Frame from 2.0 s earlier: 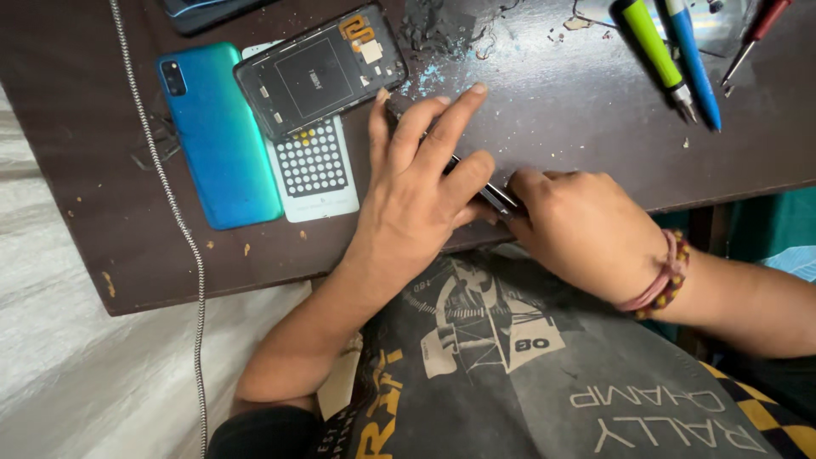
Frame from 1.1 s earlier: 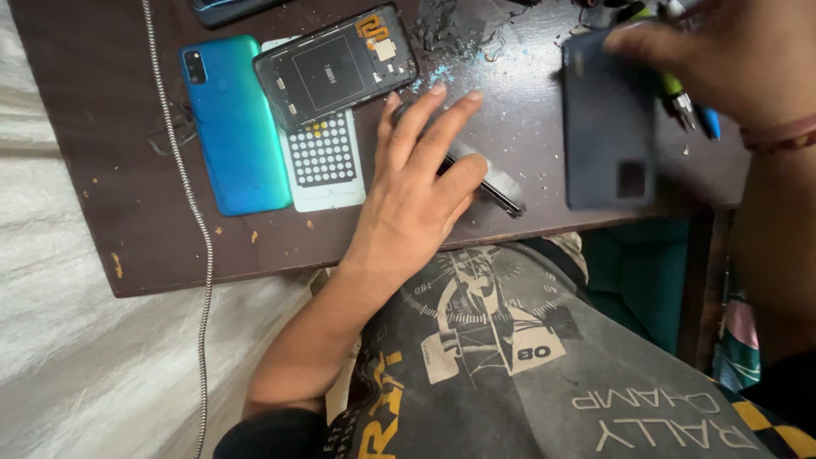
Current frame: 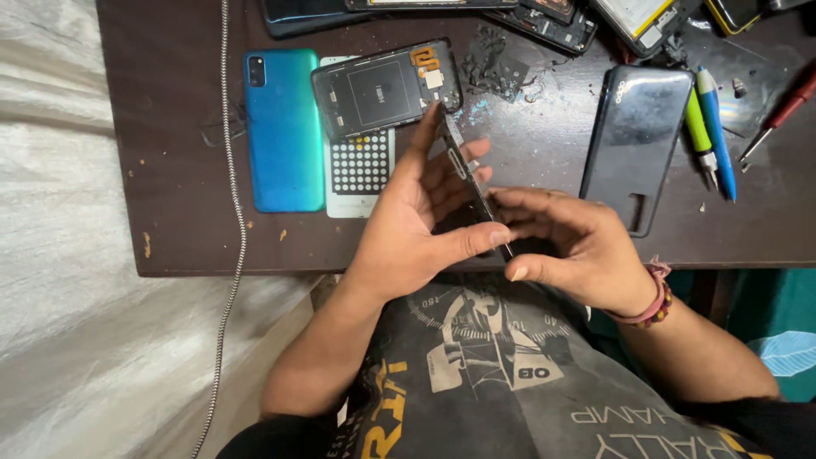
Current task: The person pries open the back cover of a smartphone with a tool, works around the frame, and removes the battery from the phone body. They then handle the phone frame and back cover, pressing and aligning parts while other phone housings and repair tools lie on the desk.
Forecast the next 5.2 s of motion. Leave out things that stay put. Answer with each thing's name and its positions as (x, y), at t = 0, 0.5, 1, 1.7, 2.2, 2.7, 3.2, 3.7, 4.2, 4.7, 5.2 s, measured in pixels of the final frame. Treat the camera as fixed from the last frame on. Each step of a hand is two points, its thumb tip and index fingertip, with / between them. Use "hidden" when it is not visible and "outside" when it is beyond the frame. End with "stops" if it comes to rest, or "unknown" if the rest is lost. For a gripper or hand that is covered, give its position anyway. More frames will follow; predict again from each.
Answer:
black smartphone body: (474, 186) (472, 186) (474, 186) (482, 186) (503, 197) (502, 199) (469, 184) (447, 170) (448, 171) (442, 170) (444, 208)
left hand: (492, 241)/(433, 110) (489, 244)/(434, 109) (491, 241)/(437, 109) (507, 250)/(447, 116) (512, 274)/(483, 126) (509, 276)/(484, 132) (482, 213)/(449, 106) (446, 168)/(452, 116) (439, 167)/(446, 123) (428, 164)/(434, 122) (489, 254)/(362, 139)
right hand: (515, 272)/(504, 196) (510, 265)/(498, 197) (508, 261)/(498, 197) (521, 250)/(523, 145) (517, 249)/(515, 132) (521, 244)/(514, 133) (513, 243)/(516, 121) (533, 229)/(515, 178) (541, 217)/(526, 173) (532, 222)/(523, 173) (541, 191)/(517, 161)

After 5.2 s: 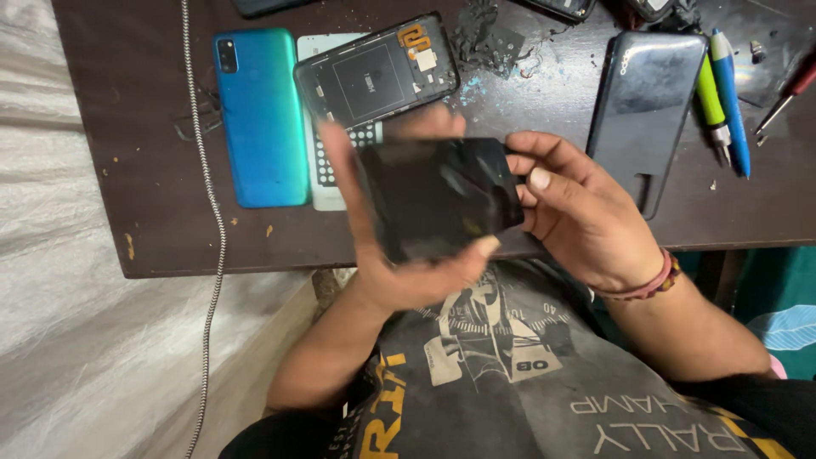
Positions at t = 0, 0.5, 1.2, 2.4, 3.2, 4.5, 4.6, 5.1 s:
black smartphone body: (436, 198) (470, 239) (440, 175) (447, 176) (453, 181) (427, 156) (426, 163) (490, 249)
left hand: (485, 247)/(340, 129) (508, 279)/(402, 175) (467, 224)/(428, 138) (486, 211)/(429, 125) (449, 184)/(474, 147) (450, 191)/(432, 110) (473, 219)/(393, 103) (515, 251)/(499, 190)
right hand: (539, 175)/(513, 142) (521, 233)/(507, 154) (508, 259)/(498, 180) (506, 227)/(489, 178) (531, 255)/(523, 179) (555, 181)/(539, 155) (549, 189)/(531, 161) (520, 211)/(525, 165)

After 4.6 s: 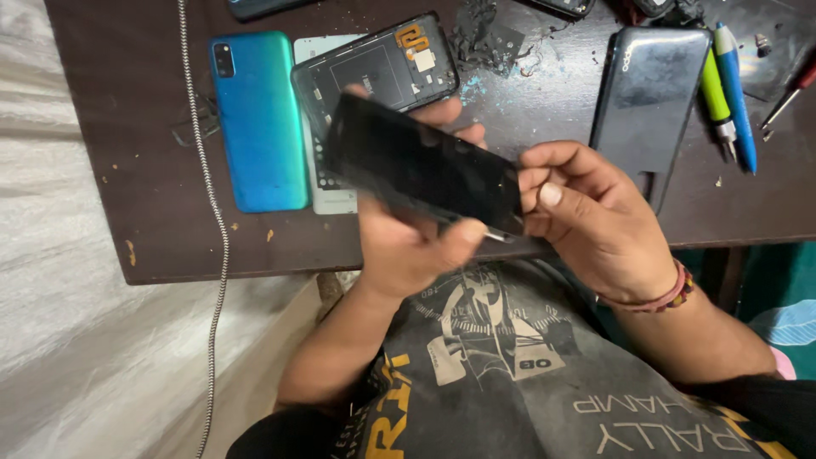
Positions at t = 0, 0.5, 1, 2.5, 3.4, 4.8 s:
black smartphone body: (427, 166) (493, 251) (507, 267) (505, 281) (466, 177) (465, 179)
left hand: (475, 223)/(393, 107) (518, 253)/(501, 193) (508, 270)/(535, 257) (508, 286)/(529, 281) (501, 238)/(455, 127) (483, 214)/(431, 107)
right hand: (552, 189)/(533, 161) (523, 211)/(528, 164) (530, 226)/(532, 162) (541, 237)/(571, 192) (505, 256)/(512, 157) (512, 226)/(497, 178)

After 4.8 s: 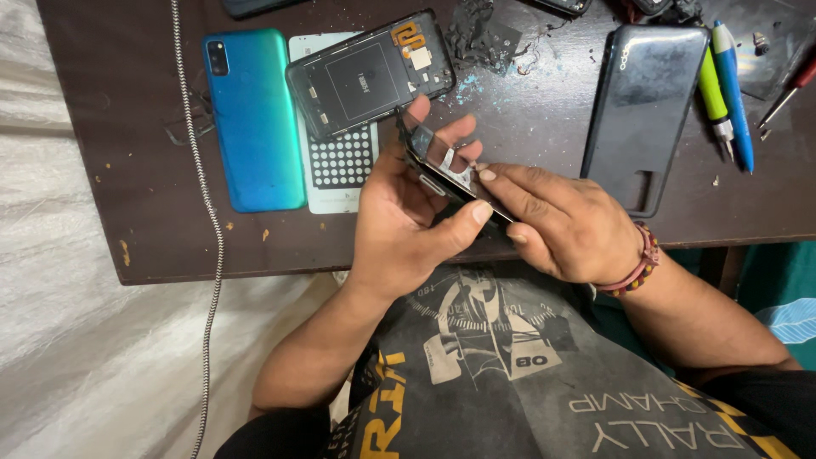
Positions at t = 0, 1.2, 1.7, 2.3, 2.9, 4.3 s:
black smartphone body: (459, 179) (470, 189) (483, 193) (493, 182) (489, 191) (436, 179)
dark gray Oppo back cover: (644, 120) (644, 120) (644, 120) (644, 120) (644, 120) (627, 122)
left hand: (476, 214)/(425, 106) (461, 172)/(467, 130) (468, 166)/(489, 151) (488, 238)/(505, 220) (511, 228)/(486, 212) (489, 193)/(434, 217)
right hand: (506, 225)/(490, 177) (502, 296)/(494, 199) (509, 253)/(490, 214) (513, 244)/(492, 165) (512, 256)/(482, 168) (593, 200)/(710, 89)

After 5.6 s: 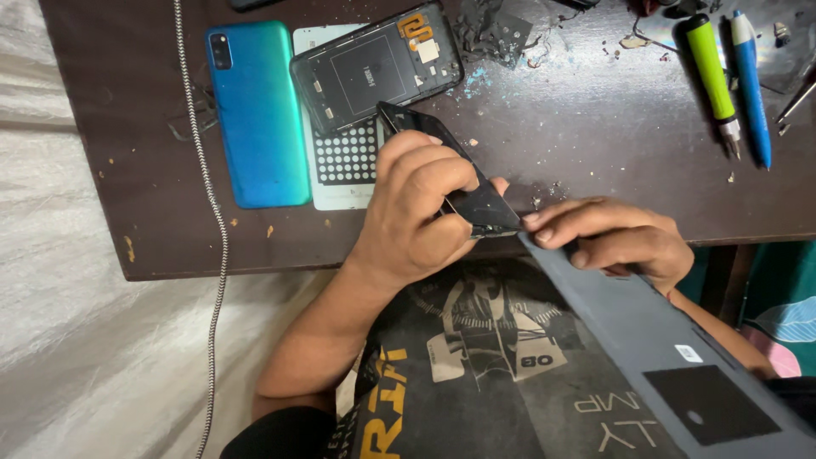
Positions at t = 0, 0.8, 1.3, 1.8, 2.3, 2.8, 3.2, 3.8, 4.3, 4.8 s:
black smartphone body: (453, 172) (450, 172) (450, 172) (445, 171) (451, 198) (428, 204) (509, 292) (516, 292) stops
dark gray Oppo back cover: (663, 351) (678, 335) (669, 341) (641, 353) (661, 233) (564, 76) stops
left hand: (509, 194)/(459, 216) (490, 223)/(464, 226) (506, 204)/(472, 226) (510, 223)/(457, 190) (517, 217)/(432, 199) (488, 244)/(409, 162) (524, 308)/(507, 223) (524, 291)/(530, 216) (514, 237)/(527, 214) (520, 238)/(530, 221)
right hand: (599, 279)/(584, 258) (569, 265)/(551, 246) (567, 250)/(542, 241) (534, 245)/(530, 230) (539, 232)/(562, 206) (600, 114)/(665, 53) (545, 283)/(555, 277) (535, 284)/(551, 275) (555, 276)/(551, 270) (556, 307)/(548, 299)

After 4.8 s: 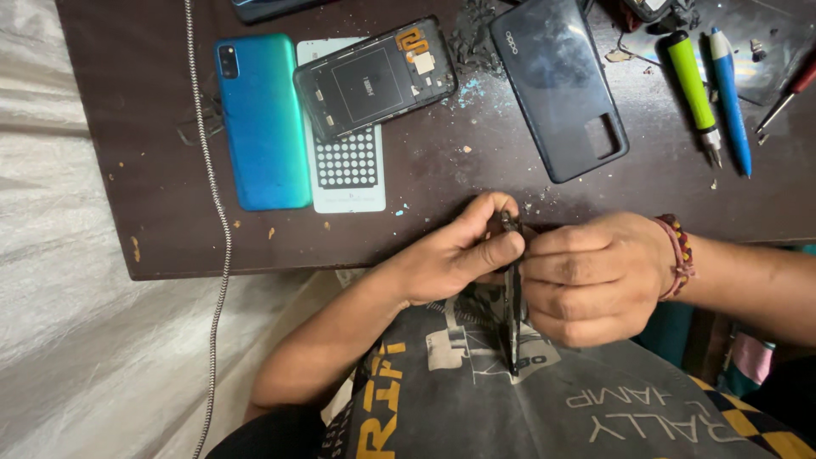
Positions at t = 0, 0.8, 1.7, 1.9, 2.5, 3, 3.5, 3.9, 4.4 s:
black smartphone body: (513, 293) (475, 222) (455, 191) (458, 195) (446, 195) (446, 200) stops
dark gray Oppo back cover: (558, 89) (558, 89) (558, 89) (556, 88) (679, 220) (668, 279) (655, 305) (659, 250) (654, 266)
left hand: (512, 242)/(523, 226) (527, 267)/(460, 200) (512, 242)/(442, 193) (510, 243)/(444, 192) (498, 263)/(432, 211) (493, 270)/(426, 222) (496, 271)/(430, 221) (503, 262)/(433, 218) (502, 259)/(428, 218)
right hand: (546, 308)/(539, 300) (523, 253)/(513, 207) (526, 163)/(569, 73) (543, 164)/(611, 58) (604, 226)/(611, 207) (617, 266)/(570, 242) (596, 273)/(561, 249) (589, 241)/(554, 230) (585, 247)/(584, 241)

